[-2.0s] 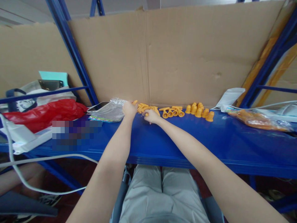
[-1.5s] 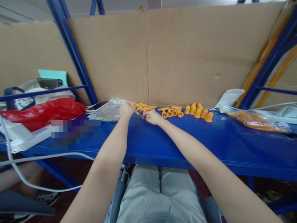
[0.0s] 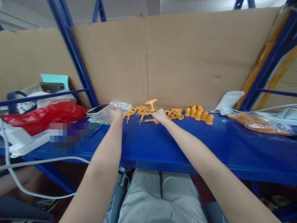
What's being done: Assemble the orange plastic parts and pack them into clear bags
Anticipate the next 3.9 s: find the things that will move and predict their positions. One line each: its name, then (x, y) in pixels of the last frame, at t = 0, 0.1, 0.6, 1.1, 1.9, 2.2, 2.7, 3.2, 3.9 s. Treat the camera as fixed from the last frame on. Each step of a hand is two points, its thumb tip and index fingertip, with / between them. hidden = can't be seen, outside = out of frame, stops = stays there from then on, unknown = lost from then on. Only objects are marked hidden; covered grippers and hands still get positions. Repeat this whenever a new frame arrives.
orange T-handle corkscrew: (152, 105) (151, 106) (149, 105) (147, 106) (152, 117) (153, 117) (155, 116) (156, 116) (158, 116)
orange bell-shaped sleeve: hidden hidden hidden hidden (160, 107) (171, 113) (170, 115) (171, 117) (167, 117)
right hand: (151, 114)/(152, 117) (151, 116)/(152, 118) (150, 116)/(150, 119) (149, 118)/(149, 120) (159, 107)/(158, 107) (170, 113)/(169, 113) (168, 116)/(167, 115) (169, 119)/(167, 118) (164, 120)/(162, 116)

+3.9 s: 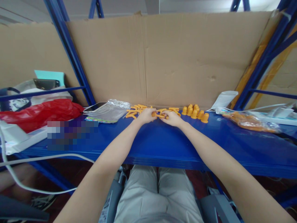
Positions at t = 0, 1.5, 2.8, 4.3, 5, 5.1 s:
right hand: (161, 118)/(160, 114) (170, 115)/(168, 110) (168, 109)/(170, 118) stops

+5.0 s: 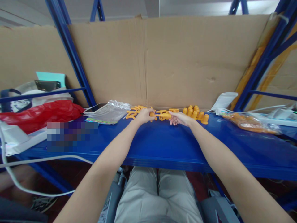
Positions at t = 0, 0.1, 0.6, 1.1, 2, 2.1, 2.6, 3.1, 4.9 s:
orange T-handle corkscrew: (155, 115) (155, 115) (155, 115) (153, 113) (161, 104) (162, 104) (162, 109) (165, 109) hidden
orange bell-shaped sleeve: (166, 115) (166, 115) (166, 115) (164, 112) (160, 112) (161, 112) (164, 111) (167, 110) hidden
left hand: (153, 117)/(154, 114) (153, 117)/(155, 114) (153, 117)/(154, 114) (152, 116)/(152, 112) (157, 106)/(161, 107) (159, 107)/(162, 107) (159, 109)/(161, 109) (165, 107)/(164, 109) (128, 116)/(123, 113)
right hand: (168, 111)/(169, 119) (168, 110)/(169, 119) (167, 112)/(167, 119) (173, 107)/(174, 114) (180, 114)/(177, 111) (179, 114)/(176, 111) (178, 115)/(174, 113) (177, 116)/(173, 112) (173, 118)/(175, 110)

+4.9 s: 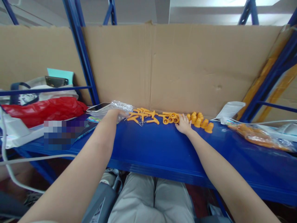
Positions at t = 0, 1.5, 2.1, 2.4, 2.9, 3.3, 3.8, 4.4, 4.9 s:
clear bag with colorful header: (111, 110) (113, 97) (146, 91) (154, 109) (154, 119) (154, 118) (152, 116) (152, 121) (151, 121)
left hand: (130, 118)/(125, 114) (123, 99)/(121, 94) (143, 99)/(143, 95) (146, 115)/(148, 115) (146, 126)/(148, 129) (148, 125)/(149, 127) (147, 121)/(149, 123) (148, 128)/(149, 131) (151, 126)/(151, 128)
right hand: (176, 123)/(178, 115) (176, 123)/(178, 116) (175, 123)/(173, 112) (175, 123)/(172, 115) (175, 121)/(171, 114) (173, 122)/(169, 114) (175, 119)/(173, 117) (180, 121)/(179, 117) (183, 117)/(181, 114)

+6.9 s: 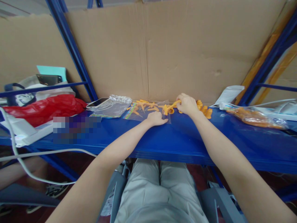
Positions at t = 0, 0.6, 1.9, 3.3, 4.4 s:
assembled orange corkscrew: (172, 107) (171, 107) (167, 112) (168, 110) (168, 112)
left hand: (168, 119)/(160, 121) (162, 115)/(159, 118) (162, 113)/(161, 116) (163, 114)/(165, 115) (164, 113)/(164, 113)
right hand: (179, 103)/(176, 101) (178, 103)/(175, 103) (165, 116)/(162, 114) (166, 113)/(163, 113) (165, 115)/(160, 111)

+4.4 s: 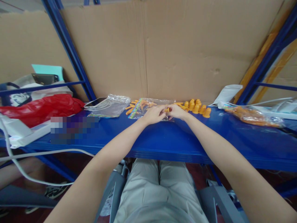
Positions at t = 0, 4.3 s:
clear bag with colorful header: (149, 110) (163, 112)
assembled orange corkscrew: (167, 111) (156, 117)
left hand: (163, 112)/(163, 113) (149, 111)/(151, 110)
right hand: (164, 115)/(159, 110) (163, 118)/(160, 117)

